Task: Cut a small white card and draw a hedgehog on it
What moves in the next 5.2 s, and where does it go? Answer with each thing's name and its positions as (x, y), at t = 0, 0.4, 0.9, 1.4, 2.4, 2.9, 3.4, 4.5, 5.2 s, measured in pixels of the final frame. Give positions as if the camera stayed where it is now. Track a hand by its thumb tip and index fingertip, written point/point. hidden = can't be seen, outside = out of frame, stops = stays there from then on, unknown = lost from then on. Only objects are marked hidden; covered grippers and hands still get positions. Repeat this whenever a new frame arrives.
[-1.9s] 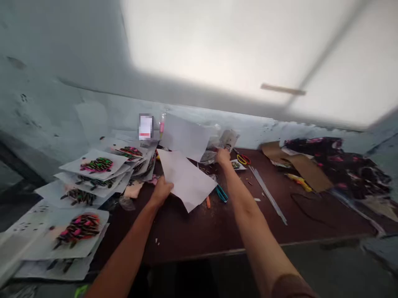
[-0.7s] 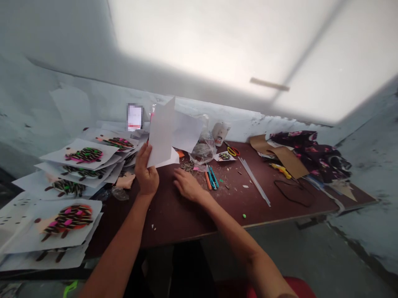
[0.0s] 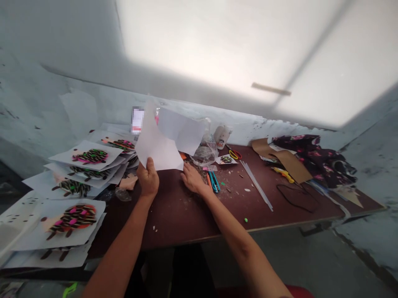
white paper sheet: (155, 145) (157, 135) (149, 144) (139, 136) (170, 152) (175, 165) (174, 180) (177, 192) (176, 197)
left hand: (150, 157)/(154, 155) (147, 156)/(149, 143) (138, 152)/(142, 149) (139, 152)/(142, 149) (159, 156)/(158, 150) (161, 163)/(160, 158) (162, 174)/(163, 168) (153, 161)/(157, 165) (166, 189)/(171, 180)
right hand: (180, 173)/(180, 164) (175, 174)/(178, 164) (164, 171)/(160, 168) (153, 174)/(152, 172) (158, 203)/(156, 186) (161, 218)/(155, 208) (189, 163)/(188, 167) (192, 177)/(189, 177) (181, 181)/(176, 174)

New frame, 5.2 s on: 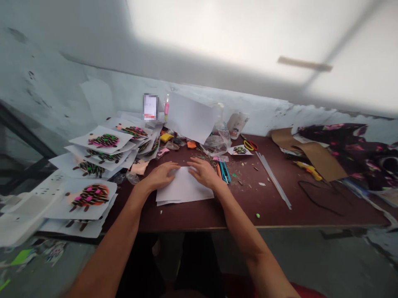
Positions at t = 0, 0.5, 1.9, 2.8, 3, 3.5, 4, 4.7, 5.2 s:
white paper sheet: (184, 185) (185, 180) (188, 164) (187, 174) (187, 178) (189, 185) (184, 182) stops
left hand: (175, 177)/(180, 168) (178, 162)/(177, 163) (174, 148)/(174, 146) (183, 151)/(184, 155) (184, 153)/(184, 157) (189, 162)/(188, 167) (177, 165)/(176, 167) (195, 180)/(191, 166) (195, 182)/(190, 166)
right hand: (190, 170)/(185, 164) (193, 165)/(190, 164) (197, 149)/(198, 155) (192, 140)/(190, 140) (183, 146)/(182, 150) (189, 152)/(190, 157) (192, 154)/(192, 156) (193, 156)/(193, 156) (180, 164)/(177, 159)

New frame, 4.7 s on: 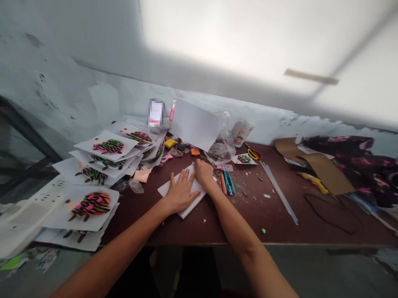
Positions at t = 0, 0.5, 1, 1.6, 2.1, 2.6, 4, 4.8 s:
left hand: (198, 189)/(194, 174) (198, 192)/(193, 174) (200, 199)/(193, 178) (198, 203)/(190, 179) (194, 208)/(185, 182) (194, 208)/(186, 182) (176, 179)/(170, 176) (176, 179)/(173, 177)
right hand: (196, 164)/(196, 164) (184, 172)/(181, 166) (183, 172)/(183, 163) (188, 177)/(187, 166) (187, 177)/(189, 166) (191, 175)/(194, 163) (194, 174)/(197, 166) (197, 175)/(198, 167)

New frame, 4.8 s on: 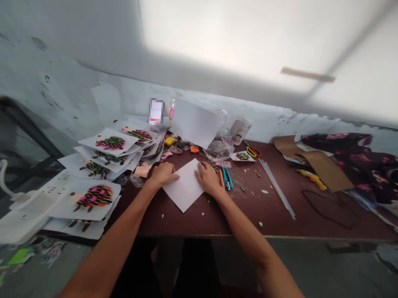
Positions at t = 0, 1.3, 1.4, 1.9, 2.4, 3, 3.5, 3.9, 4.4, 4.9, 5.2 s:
white paper sheet: (185, 185) (185, 164) (185, 165) (186, 167) (184, 171) (183, 172) (183, 174) stops
left hand: (176, 175)/(173, 174) (175, 164)/(170, 166) (176, 165)/(171, 166) (174, 166)/(171, 170) (172, 171)/(170, 174) (172, 170)/(170, 175) (181, 156)/(184, 154) (175, 161)/(183, 159) (186, 164)/(186, 157) stops
right hand: (196, 171)/(197, 164) (198, 166)/(201, 171) (199, 166)/(202, 172) (200, 166)/(203, 172) (196, 170)/(195, 166) (171, 177)/(172, 165) (169, 180)/(173, 167) (168, 184)/(167, 173) (182, 185)/(176, 178) (185, 162)/(191, 155) (186, 165)/(193, 157)

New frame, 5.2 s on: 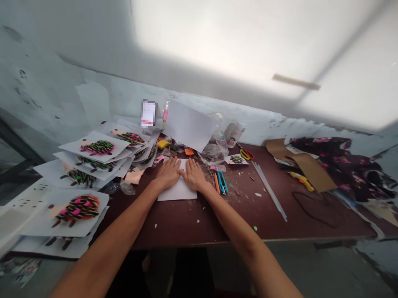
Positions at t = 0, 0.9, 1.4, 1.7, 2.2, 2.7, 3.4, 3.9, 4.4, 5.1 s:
white paper sheet: (178, 180) (177, 178) (177, 179) (176, 179) (176, 179) (175, 183) (179, 179) (178, 180) (177, 177) (171, 176)
left hand: (180, 169)/(179, 160) (183, 173)/(184, 161) (178, 169)/(179, 160) (178, 168)/(176, 159) (181, 168)/(177, 159) (182, 172)/(182, 162) (178, 169)/(179, 163) (182, 175)/(181, 164) (183, 174)/(185, 165) (188, 178)/(191, 169)
right hand: (180, 169)/(187, 161) (177, 179)/(182, 165) (178, 166)/(183, 159) (177, 173)/(185, 164) (176, 212)/(186, 189) (193, 170)/(194, 162) (204, 178)/(203, 176) (183, 176)/(187, 166) (220, 177)/(223, 177) (222, 180)/(225, 180)

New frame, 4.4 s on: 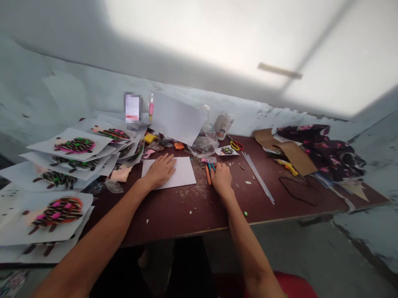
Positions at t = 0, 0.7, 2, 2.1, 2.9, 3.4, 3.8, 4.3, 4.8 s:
teal utility knife: (212, 168) (212, 169) (214, 178) (212, 178) (205, 173) (206, 173) (203, 179) (203, 183) (203, 184)
left hand: (174, 168)/(176, 160) (180, 172)/(182, 163) (177, 163)/(181, 155) (177, 162)/(181, 155) (177, 163)/(181, 157) (175, 160)/(178, 160) (174, 158)/(178, 156) (184, 171)/(188, 165) (186, 175)/(189, 166)
right hand: (211, 169)/(214, 168) (213, 171)/(217, 171) (218, 181)/(218, 185) (216, 181)/(215, 185) (210, 177)/(208, 174) (210, 178)/(208, 174) (209, 183)/(206, 178) (208, 186)/(205, 181) (207, 188)/(204, 183)

